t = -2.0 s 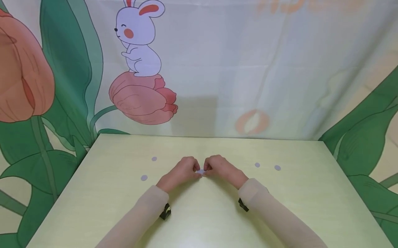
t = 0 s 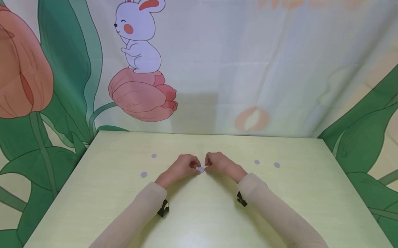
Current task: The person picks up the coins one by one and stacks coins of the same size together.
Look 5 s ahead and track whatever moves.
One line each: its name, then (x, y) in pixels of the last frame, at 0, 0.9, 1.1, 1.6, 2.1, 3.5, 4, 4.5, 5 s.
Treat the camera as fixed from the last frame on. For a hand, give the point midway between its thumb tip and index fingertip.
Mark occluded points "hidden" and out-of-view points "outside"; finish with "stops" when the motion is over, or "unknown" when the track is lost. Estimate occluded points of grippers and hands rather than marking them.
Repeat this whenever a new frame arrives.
right hand: (201, 163) (201, 164) (201, 163) (199, 164) (199, 164) (235, 155) (254, 156) (266, 158) (266, 162)

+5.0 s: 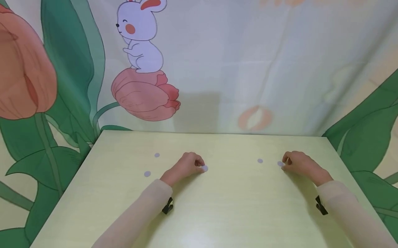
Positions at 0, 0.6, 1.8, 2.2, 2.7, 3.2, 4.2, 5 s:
medium silver coin: (280, 164) (279, 165) (263, 170) (251, 170) (249, 169) (250, 169) (252, 168) (244, 167)
right hand: (269, 161) (267, 161) (254, 165) (243, 165) (242, 165) (240, 163) (241, 164) (235, 163)

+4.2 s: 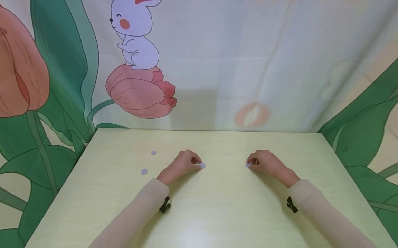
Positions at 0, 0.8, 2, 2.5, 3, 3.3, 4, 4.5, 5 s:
medium silver coin: (248, 165) (241, 164) (231, 164) (228, 164) (226, 164) (226, 164) (221, 164) (218, 164) (213, 165)
right hand: (238, 160) (232, 160) (223, 160) (220, 160) (219, 160) (219, 160) (215, 160) (212, 161) (208, 162)

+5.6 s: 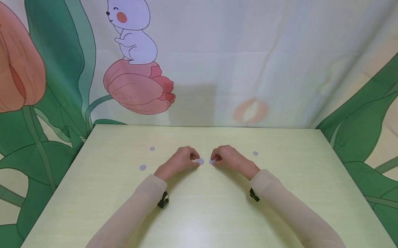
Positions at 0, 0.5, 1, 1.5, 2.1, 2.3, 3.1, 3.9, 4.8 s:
medium silver coin: (143, 167) (143, 167) (143, 167) (143, 167) (143, 167) (143, 168) (142, 169) (165, 162) (192, 158)
left hand: (195, 158) (181, 151) (149, 157) (144, 164) (146, 163) (146, 164) (145, 164) (164, 159) (189, 155)

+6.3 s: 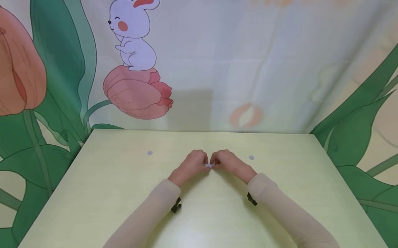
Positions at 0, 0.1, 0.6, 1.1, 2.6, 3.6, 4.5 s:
right hand: (206, 161) (206, 161) (206, 161) (207, 162) (215, 160) (242, 155) (240, 155)

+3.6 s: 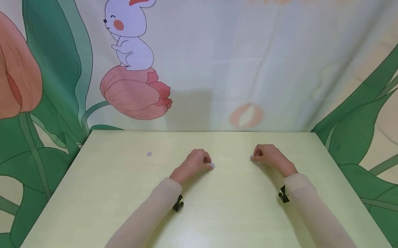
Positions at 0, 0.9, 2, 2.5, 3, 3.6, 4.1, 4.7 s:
small silver coin: (252, 158) (250, 158) (248, 158) (245, 158) (235, 160) (233, 161) (232, 163) (228, 163)
right hand: (243, 154) (240, 155) (238, 155) (236, 154) (228, 156) (225, 157) (224, 159) (222, 159)

